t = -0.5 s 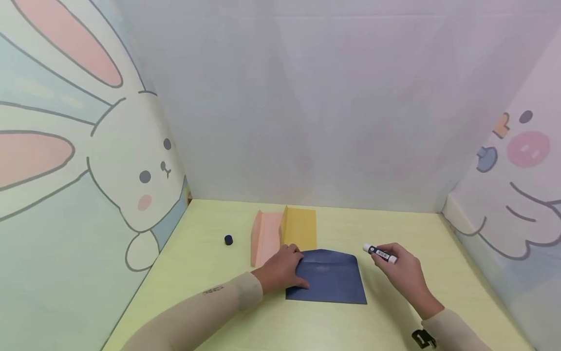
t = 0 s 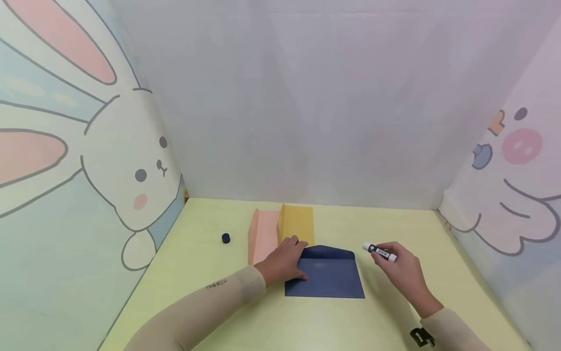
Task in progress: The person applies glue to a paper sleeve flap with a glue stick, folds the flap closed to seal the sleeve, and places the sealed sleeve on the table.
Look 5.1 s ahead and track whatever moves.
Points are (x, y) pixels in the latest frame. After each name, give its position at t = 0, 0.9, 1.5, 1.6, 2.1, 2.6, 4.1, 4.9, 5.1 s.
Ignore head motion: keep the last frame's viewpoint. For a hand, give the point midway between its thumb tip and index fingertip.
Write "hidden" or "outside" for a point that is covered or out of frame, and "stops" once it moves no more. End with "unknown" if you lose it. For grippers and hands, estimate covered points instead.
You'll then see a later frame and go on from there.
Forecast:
left hand: (309, 266) (316, 272) (327, 277) (326, 277) (317, 272) (313, 269) (325, 277) (311, 271) (311, 271)

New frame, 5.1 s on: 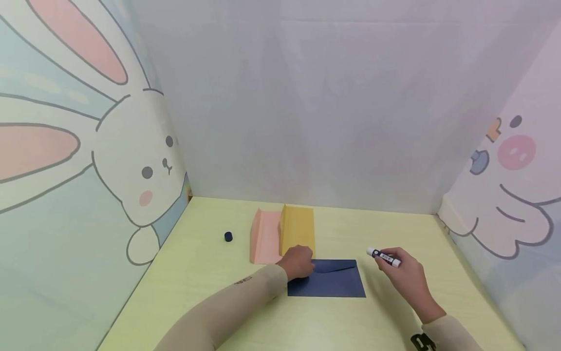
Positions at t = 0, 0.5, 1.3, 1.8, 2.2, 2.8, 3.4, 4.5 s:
left hand: (310, 270) (319, 271) (325, 277) (322, 276) (316, 272) (314, 271) (325, 279) (316, 270)

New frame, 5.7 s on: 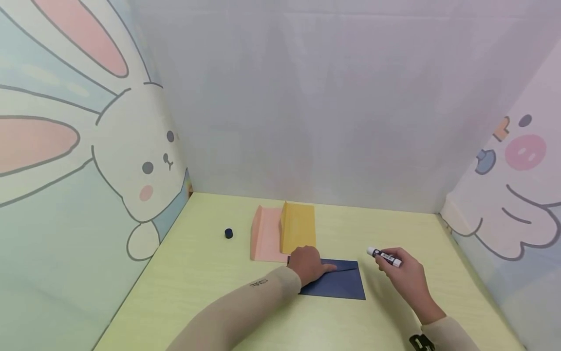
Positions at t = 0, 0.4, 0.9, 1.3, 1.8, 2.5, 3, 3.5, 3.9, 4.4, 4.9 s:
yellow envelope: (298, 226) (298, 226) (298, 226) (298, 226) (298, 226) (298, 226) (298, 226) (298, 226) (298, 226) (301, 229) (316, 223)
left hand: (327, 274) (321, 273) (313, 268) (314, 268) (325, 272) (323, 274) (318, 269) (316, 266) (288, 239) (280, 240) (290, 226)

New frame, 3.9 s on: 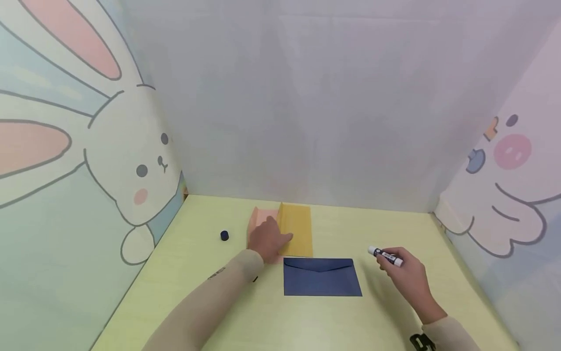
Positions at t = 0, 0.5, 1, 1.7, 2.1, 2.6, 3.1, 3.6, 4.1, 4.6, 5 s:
yellow envelope: (296, 229) (296, 230) (312, 224) (323, 251) (322, 250) (315, 253) (313, 256) (316, 252) stops
glue stick: (386, 255) (388, 257) (388, 257) (385, 254) (360, 239) (324, 236) (318, 238) (326, 237) (333, 235) (339, 235) (329, 236)
left hand: (284, 240) (275, 241) (286, 227) (296, 241) (303, 271) (304, 272) (304, 274) stops
right hand: (383, 257) (386, 259) (385, 258) (382, 256) (354, 243) (318, 243) (314, 248) (323, 247) (330, 246) (336, 245) (325, 246)

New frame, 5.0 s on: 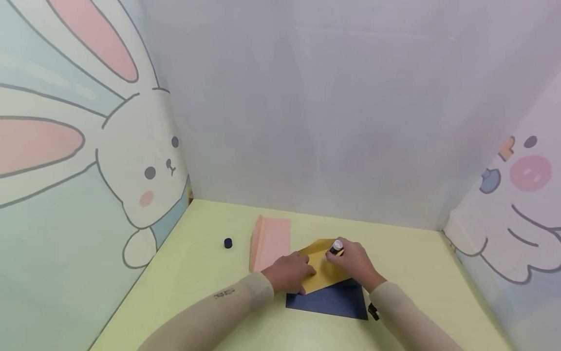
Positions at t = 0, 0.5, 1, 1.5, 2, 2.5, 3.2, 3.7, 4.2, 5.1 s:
glue stick: (336, 249) (322, 253) (329, 252) (338, 250) (340, 250) (341, 247) (321, 254) (324, 253) (336, 250) (338, 250)
right hand: (331, 259) (318, 264) (326, 263) (335, 261) (337, 260) (336, 257) (318, 264) (321, 264) (333, 260) (335, 260)

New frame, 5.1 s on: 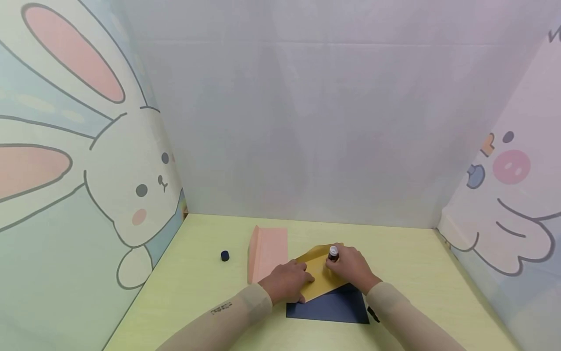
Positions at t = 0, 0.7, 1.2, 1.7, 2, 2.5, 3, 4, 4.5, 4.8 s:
glue stick: (333, 254) (328, 253) (318, 259) (325, 256) (333, 253) (336, 252) (358, 250) (384, 259) stops
left hand: (310, 298) (310, 298) (309, 298) (310, 298) (310, 298) (310, 298) (310, 295) (299, 262) (304, 272) (317, 270)
right hand: (331, 265) (325, 263) (317, 270) (324, 267) (331, 264) (334, 262) (352, 256) (379, 264) stops

